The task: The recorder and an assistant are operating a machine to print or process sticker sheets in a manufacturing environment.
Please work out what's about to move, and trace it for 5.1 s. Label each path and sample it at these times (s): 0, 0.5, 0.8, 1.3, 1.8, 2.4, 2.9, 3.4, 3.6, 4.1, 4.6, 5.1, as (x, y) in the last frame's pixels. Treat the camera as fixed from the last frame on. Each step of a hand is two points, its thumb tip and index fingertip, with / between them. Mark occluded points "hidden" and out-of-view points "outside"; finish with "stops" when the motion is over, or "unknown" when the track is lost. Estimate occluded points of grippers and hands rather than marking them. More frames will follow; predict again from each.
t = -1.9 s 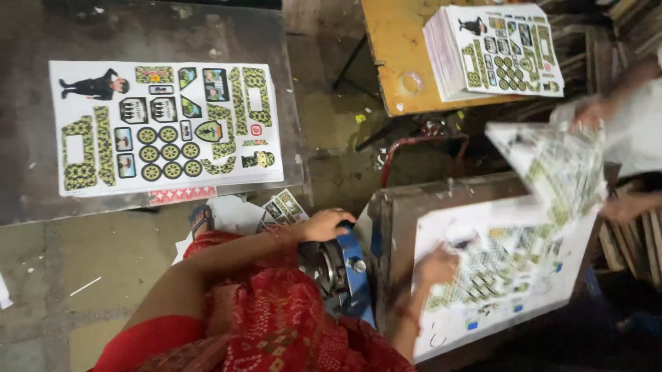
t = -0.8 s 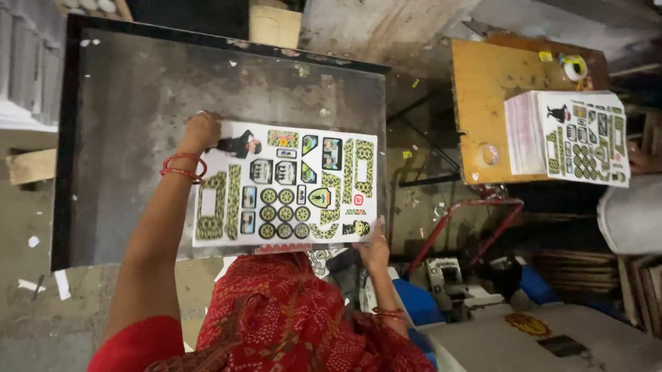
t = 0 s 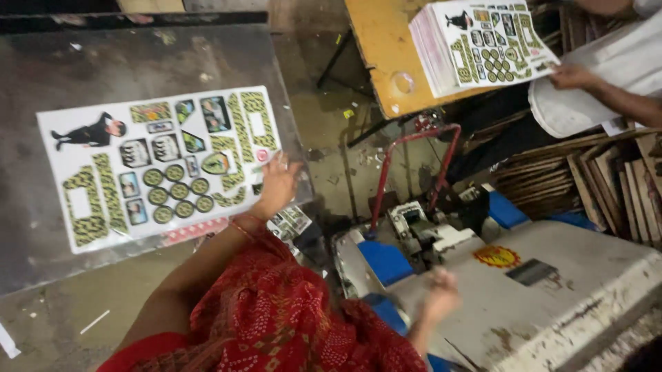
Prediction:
camouflage sticker sheet: hidden (532, 273) (416, 206) (173, 169) (188, 174) (169, 160) (169, 160) (169, 160) (169, 160) hidden hidden hidden
camouflage sticker sheet: (496, 43) (496, 43) (496, 43) (496, 43) hidden hidden (548, 281) (331, 172) (200, 150) (176, 171) (163, 162) (163, 162)
left hand: (294, 179)/(296, 161) (364, 225)/(367, 216) (353, 194)/(354, 191) (83, 159)/(76, 154) (95, 128)/(99, 125) (280, 172)/(279, 155) (371, 235)/(375, 224) (268, 159)/(268, 149) (121, 142)/(117, 139) (79, 131)/(81, 118) (130, 127)/(117, 112) (323, 203)/(325, 187)
right hand: (426, 262)/(422, 263) (442, 244)/(448, 241) (352, 224)/(362, 209) (254, 212)/(259, 194) (278, 214)/(300, 186) (399, 252)/(396, 252) (462, 256)/(460, 260) (328, 216)/(330, 206) (266, 209)/(270, 193) (275, 215)/(292, 178) (287, 225)/(301, 206) (456, 268)/(451, 265)

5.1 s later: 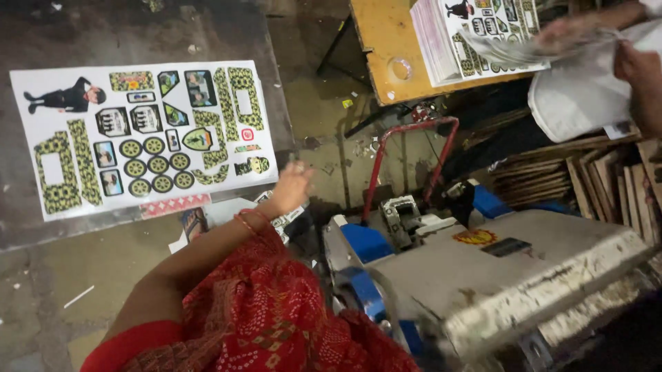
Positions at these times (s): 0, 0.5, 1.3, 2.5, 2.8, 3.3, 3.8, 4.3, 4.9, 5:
camouflage sticker sheet: hidden (410, 201) (154, 153) (143, 153) (143, 153) (143, 153) hidden hidden hidden hidden
camouflage sticker sheet: (528, 46) (528, 46) hidden hidden (516, 275) (287, 160) (160, 154) (165, 154) (167, 167) (170, 167)
left hand: (310, 186)/(312, 170) (356, 197)/(357, 191) (34, 110)/(10, 88) (275, 181)/(280, 165) (329, 230)/(336, 218) (207, 139)/(206, 133) (19, 113)/outside (44, 98)/(31, 90) stops
right hand: (446, 255)/(441, 252) (372, 210)/(379, 201) (229, 200)/(244, 160) outside (465, 266)/(469, 275) (303, 217)/(305, 206) (235, 200)/(253, 161) (212, 187)/(238, 151) (201, 95)/(226, 74) (230, 95)/(259, 83)

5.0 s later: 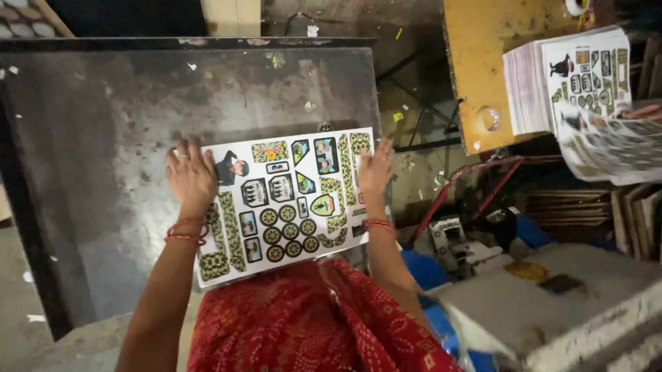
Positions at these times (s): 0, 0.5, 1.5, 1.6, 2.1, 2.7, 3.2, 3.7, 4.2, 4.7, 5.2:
camouflage sticker sheet: (284, 202) (286, 193) (268, 176) (263, 176) (254, 169) (254, 169) (254, 169) hidden hidden hidden hidden
camouflage sticker sheet: (610, 147) (610, 147) hidden hidden hidden (605, 332) (441, 213) (258, 193) (267, 189) (248, 179) (248, 179)
camouflage sticker sheet: hidden hidden hidden hidden hidden (633, 195) (633, 195) hidden hidden hidden (585, 334)
left hand: (208, 150)/(195, 136) (211, 148)/(199, 134) (225, 206)/(206, 185) (222, 209)/(202, 189) (324, 218)/(314, 198) (421, 253)/(422, 245) (354, 187)/(358, 179) (164, 169)/(147, 157) (174, 137)/(172, 122) (317, 188)/(315, 170) (407, 261)/(410, 248)
right hand: (361, 146)/(386, 135) (326, 201)/(344, 187) (370, 190)/(388, 186) (369, 194)/(386, 189) (404, 290)/(408, 282) (571, 338)/(571, 337) (416, 245)/(425, 230) (323, 240)/(337, 209) (349, 234)/(371, 207) (427, 285)/(427, 283) (540, 314)/(550, 324)

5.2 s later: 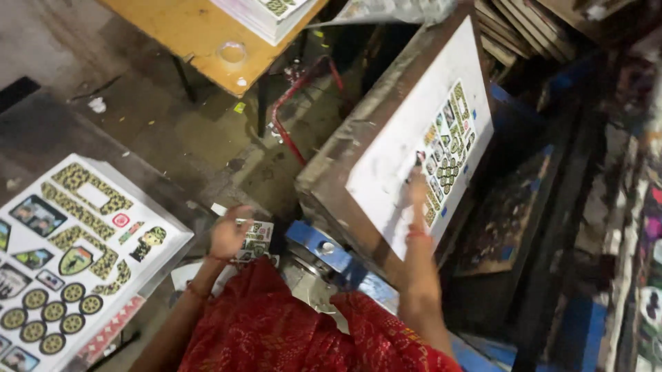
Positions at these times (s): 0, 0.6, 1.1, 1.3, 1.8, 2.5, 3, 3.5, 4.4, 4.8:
camouflage sticker sheet: (447, 155) (140, 205) (17, 295) (53, 288) (25, 289) (25, 289) (25, 289) hidden hidden hidden
camouflage sticker sheet: (388, 10) (388, 10) hidden hidden hidden (455, 165) (161, 201) outside (22, 296) (22, 296)
left hand: (249, 221)/(248, 209) (54, 244)/(38, 239) outside outside (34, 250)/(10, 239) (265, 230)/(268, 215) (80, 229)/(79, 230) outside (139, 243)/(124, 228) (253, 232)/(253, 220)
right hand: (417, 169)/(433, 169) (192, 239)/(189, 226) (173, 260)/(158, 215) (191, 249)/(187, 218) (233, 248)/(234, 234) (401, 182)/(419, 182) (205, 236)/(205, 223) (150, 273)/(135, 231) (308, 235)/(307, 238) (500, 200)/(488, 201)

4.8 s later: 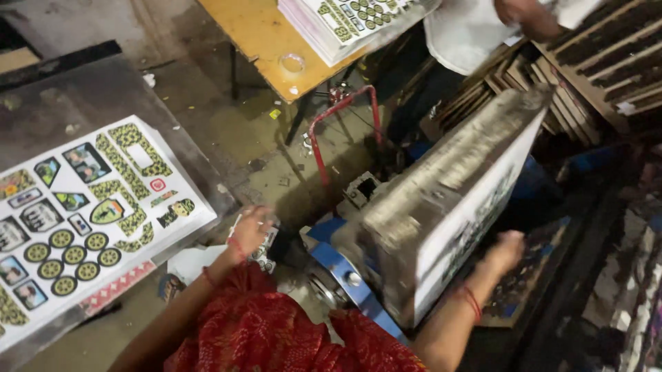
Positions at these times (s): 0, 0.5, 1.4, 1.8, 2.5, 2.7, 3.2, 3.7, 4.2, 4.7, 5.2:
camouflage sticker sheet: (478, 229) (291, 181) (51, 238) (50, 238) (69, 227) (69, 227) (69, 227) hidden hidden hidden hidden
camouflage sticker sheet: (367, 14) (367, 14) (367, 14) (367, 14) (367, 14) (445, 186) (218, 181) (44, 248) (66, 242) (53, 237) (53, 237)
camouflage sticker sheet: hidden outside outside outside outside outside outside hidden hidden hidden (421, 185)
left hand: (269, 221)/(270, 210) (227, 190)/(230, 181) outside outside (260, 215)/(261, 202) (285, 219)/(287, 208) (133, 179)/(135, 187) outside outside (178, 197)/(170, 180) (286, 221)/(288, 210)
right hand: (510, 229)/(497, 230) (243, 224)/(252, 204) (184, 231)/(193, 192) (198, 234)/(206, 206) (493, 223)/(486, 218) (383, 190)/(400, 192) (244, 215)/(245, 203) (165, 239)/(165, 192) (198, 229)/(205, 200) (386, 237)/(388, 236) (370, 194)/(377, 202)

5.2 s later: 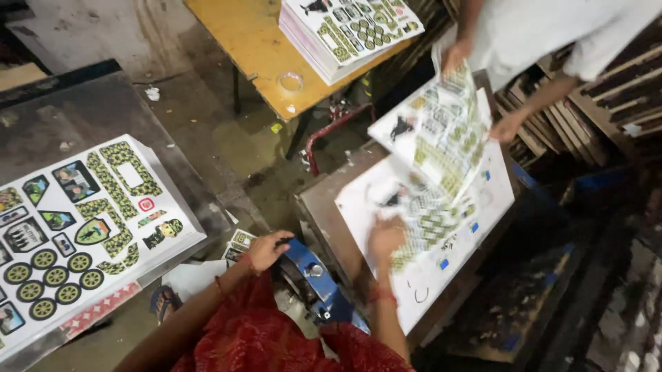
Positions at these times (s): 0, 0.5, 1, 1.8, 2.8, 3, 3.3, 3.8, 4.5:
camouflage sticker sheet: (426, 215) (162, 203) (25, 259) (13, 250) (13, 250) (13, 250) hidden hidden hidden
camouflage sticker sheet: (434, 129) (434, 129) hidden hidden (243, 206) (70, 217) (7, 255) (31, 251) (36, 247)
left hand: (289, 244)/(292, 232) (73, 223)/(73, 218) outside (93, 216)/(83, 199) (174, 215)/(175, 202) outside outside outside (203, 225)/(200, 209)
right hand: (374, 220)/(380, 229) (218, 233)/(220, 220) (168, 262)/(170, 209) (289, 252)/(284, 256) (229, 243)/(238, 225) (165, 245)/(172, 229) (128, 268)/(139, 226) (172, 253)/(186, 216) (499, 303)/(481, 297)

